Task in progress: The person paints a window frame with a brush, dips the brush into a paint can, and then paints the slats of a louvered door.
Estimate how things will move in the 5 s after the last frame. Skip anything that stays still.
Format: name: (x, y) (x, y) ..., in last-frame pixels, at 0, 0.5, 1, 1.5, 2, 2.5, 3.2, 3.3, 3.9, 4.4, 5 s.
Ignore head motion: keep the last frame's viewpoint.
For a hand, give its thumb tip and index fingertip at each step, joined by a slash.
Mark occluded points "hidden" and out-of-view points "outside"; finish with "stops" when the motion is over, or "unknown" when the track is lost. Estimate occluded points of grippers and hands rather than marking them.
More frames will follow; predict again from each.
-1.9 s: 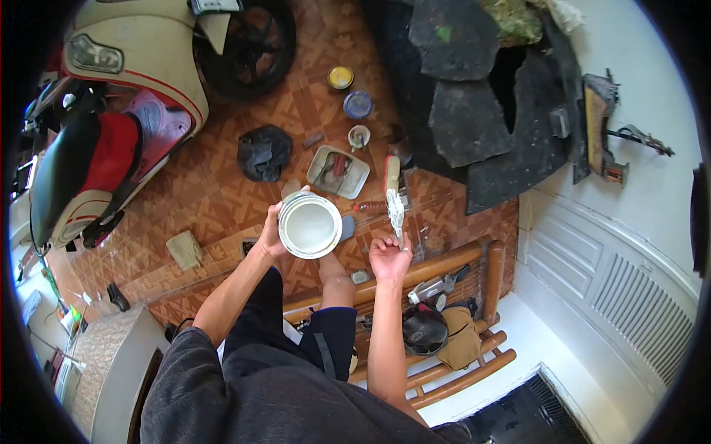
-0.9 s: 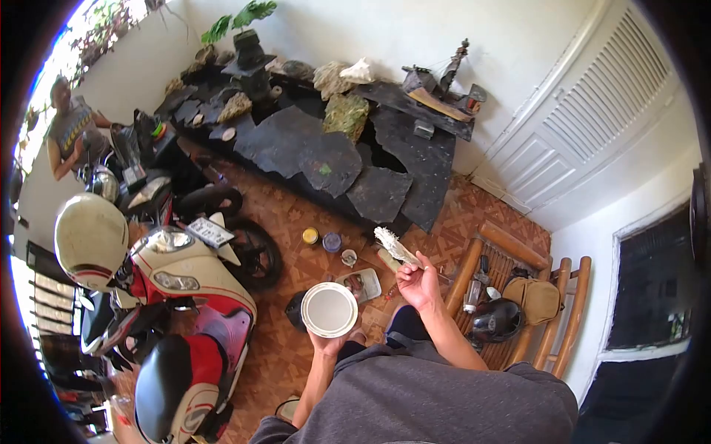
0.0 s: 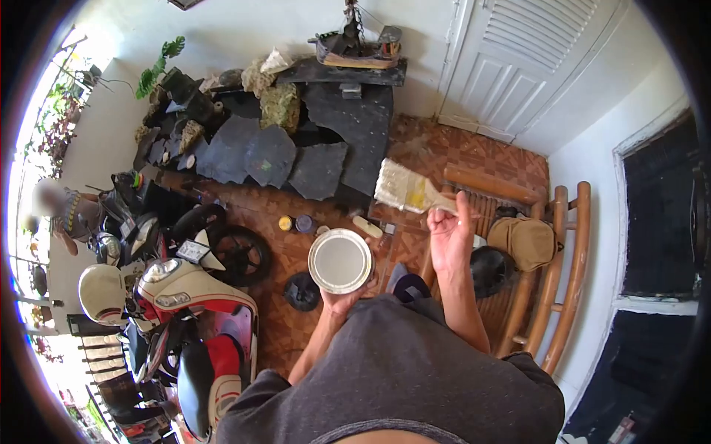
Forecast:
open can of white paint: (340, 261) (407, 211) (443, 152) (440, 89) (449, 80) (461, 79) (498, 59) (506, 55) (522, 52) (515, 48) (512, 42)
paintbrush with red-tipped handle: (420, 195) (520, 157) (517, 113) (478, 37) (486, 32) (489, 31) (517, 17) (524, 15) (544, 16) (528, 15) (519, 8)
left hand: (322, 253)/(357, 239) (386, 201)/(422, 197) (417, 139)/(446, 137) (416, 78)/(440, 78) (427, 65)/(452, 71) (437, 65)/(459, 72) (475, 47)/(493, 52) (481, 44)/(498, 49) (502, 39)/(516, 46) (499, 35)/(512, 42) (497, 28)/(509, 35)
right hand: (465, 194)/(446, 197) (553, 172)/(540, 180) (560, 117)/(542, 118) (508, 35)/(501, 41) (512, 28)/(508, 34) (505, 29)/(505, 33) (518, 19)/(520, 17) (526, 17)/(528, 16) (543, 16)/(546, 17) (526, 14)/(530, 15) (518, 8)/(522, 9)

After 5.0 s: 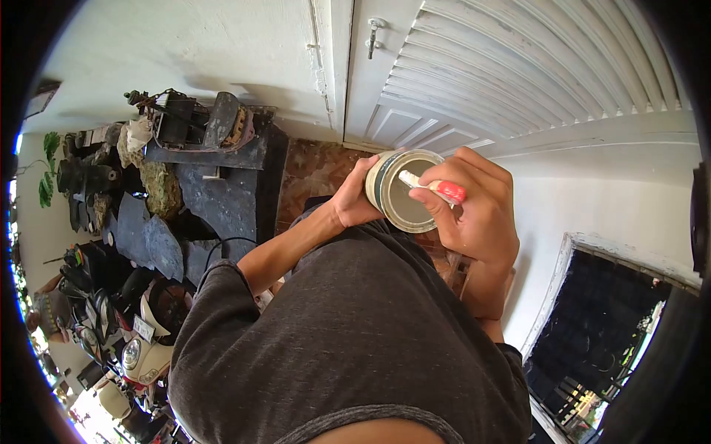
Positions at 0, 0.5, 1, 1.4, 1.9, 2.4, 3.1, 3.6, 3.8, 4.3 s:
open can of white paint: (402, 191) (401, 184) (399, 169) (397, 167) (403, 174) (400, 169) (417, 163) (411, 161) (415, 168) (414, 172)
paintbrush with red-tipped handle: (422, 185) (407, 183) (443, 160) (451, 155) (437, 183) (457, 179) (483, 181) (467, 182) (450, 190) (456, 191)
left hand: (376, 151)/(409, 154) (372, 145)/(409, 155) (364, 138)/(399, 146) (362, 135)/(400, 143) (369, 141)/(405, 154) (369, 142)/(405, 155) (383, 137)/(415, 149) (377, 135)/(409, 148) (379, 138)/(412, 152) (381, 141)/(414, 158)
right hand: (414, 188)/(432, 185) (399, 189)/(423, 185) (485, 140)/(476, 148) (502, 138)/(485, 145) (461, 174)/(461, 176) (505, 174)/(490, 176) (517, 191)/(509, 190) (498, 190)/(495, 191) (452, 193)/(462, 190) (484, 187)/(479, 187)

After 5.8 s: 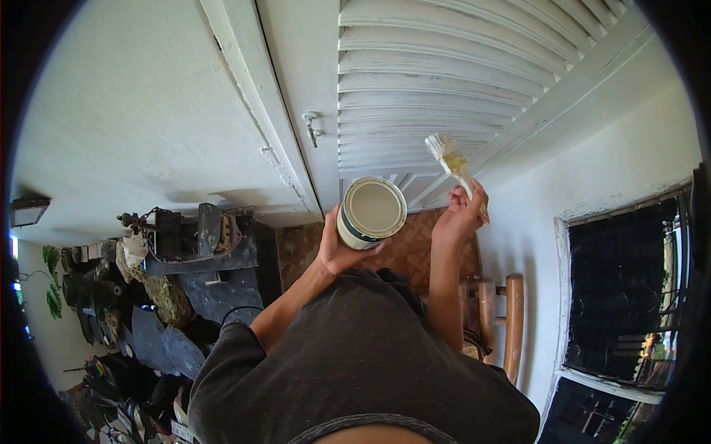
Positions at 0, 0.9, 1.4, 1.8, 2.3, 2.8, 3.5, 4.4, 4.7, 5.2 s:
open can of white paint: (371, 213) (350, 218) (341, 220) (333, 221) (328, 225) (330, 228) (325, 229) (318, 231) stops
paintbrush with red-tipped handle: (453, 163) (416, 141) (450, 138) (403, 138) (471, 140) (460, 138) (386, 142) (368, 147) (432, 133) (449, 138)
left hand: (336, 205)/(370, 204) (322, 212)/(359, 208) (318, 217)/(351, 212) (309, 220)/(347, 213) (303, 224)/(342, 218) (307, 228)/(344, 221) (300, 230)/(339, 222) (295, 235)/(332, 225) (297, 237)/(333, 227) (298, 240)/(332, 229)
right hand: (477, 186)/(471, 180) (436, 156)/(430, 149) (463, 155)/(458, 149) (426, 148)/(419, 145) (484, 153)/(479, 148) (475, 148)/(470, 145) (406, 145)/(398, 146) (383, 148)/(380, 154) (444, 142)/(442, 140) (456, 148)/(452, 148)

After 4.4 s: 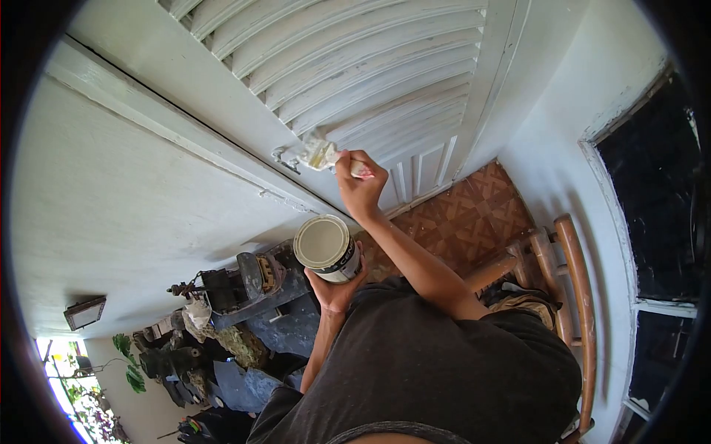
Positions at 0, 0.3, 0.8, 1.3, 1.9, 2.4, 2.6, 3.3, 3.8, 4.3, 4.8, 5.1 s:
paintbrush with red-tipped handle: (330, 159) (388, 116) (407, 113) (387, 121) (349, 144) (444, 94) (475, 87) (398, 111) (440, 96) (362, 130) (436, 101) (336, 158)
right hand: (344, 153)/(345, 160) (404, 119)/(402, 117) (418, 119)/(415, 120) (403, 126)/(401, 123) (360, 146)/(359, 149) (457, 98)/(452, 99) (488, 94)/(480, 95) (413, 115)/(412, 116) (448, 104)/(444, 106) (374, 134)/(375, 137) (446, 107)/(441, 113) (349, 158)/(353, 163)

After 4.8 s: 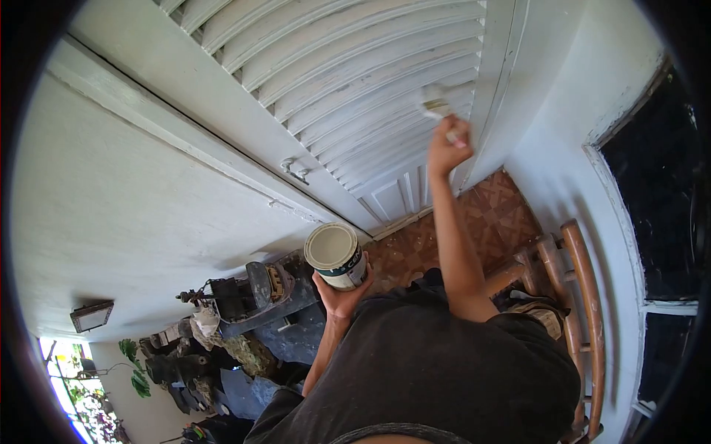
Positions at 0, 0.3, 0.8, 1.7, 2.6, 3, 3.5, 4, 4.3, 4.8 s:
paintbrush with red-tipped handle: (440, 111) (343, 168) (505, 96) (415, 117) (340, 167) (338, 164) (430, 113) (379, 135) (454, 115) (352, 163)
left hand: (318, 265)/(346, 247) (318, 266)/(346, 248) (320, 267)/(349, 249) (318, 266)/(350, 248) (312, 279)/(343, 257) (314, 278)/(345, 257) (317, 275)/(346, 255) (319, 270)/(346, 249) (316, 269)/(345, 249) (321, 266)/(346, 248)
right hand: (449, 117)/(445, 123) (356, 169)/(360, 173) (511, 102)/(505, 104) (422, 126)/(422, 125) (353, 163)/(350, 166) (355, 163)/(353, 163) (440, 122)/(439, 121) (392, 141)/(392, 143) (468, 123)/(464, 120) (367, 166)/(365, 167)

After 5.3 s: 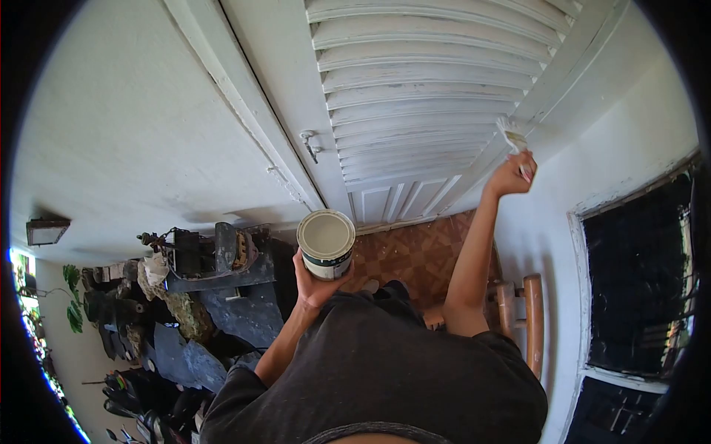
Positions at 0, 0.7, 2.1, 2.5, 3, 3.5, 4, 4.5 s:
open can of white paint: (327, 243) (342, 231) (353, 229) (342, 231) (335, 233) stops
paintbrush with red-tipped handle: (515, 141) (468, 215) (395, 141) (525, 142) (385, 153) (524, 136) (389, 147) (525, 141)
left hand: (303, 246)/(332, 236) (315, 231)/(345, 223) (324, 229)/(356, 221) (314, 232)/(344, 222) (308, 234)/(338, 225) (305, 235)/(335, 226) (308, 237)/(340, 227) (306, 238)/(340, 230)
right hand: (525, 153)/(523, 150) (483, 229)/(476, 233) (420, 150)/(412, 144) (533, 155)/(529, 149) (421, 157)/(412, 153) (529, 149)/(526, 144) (416, 156)/(408, 154) (532, 154)/(528, 149)

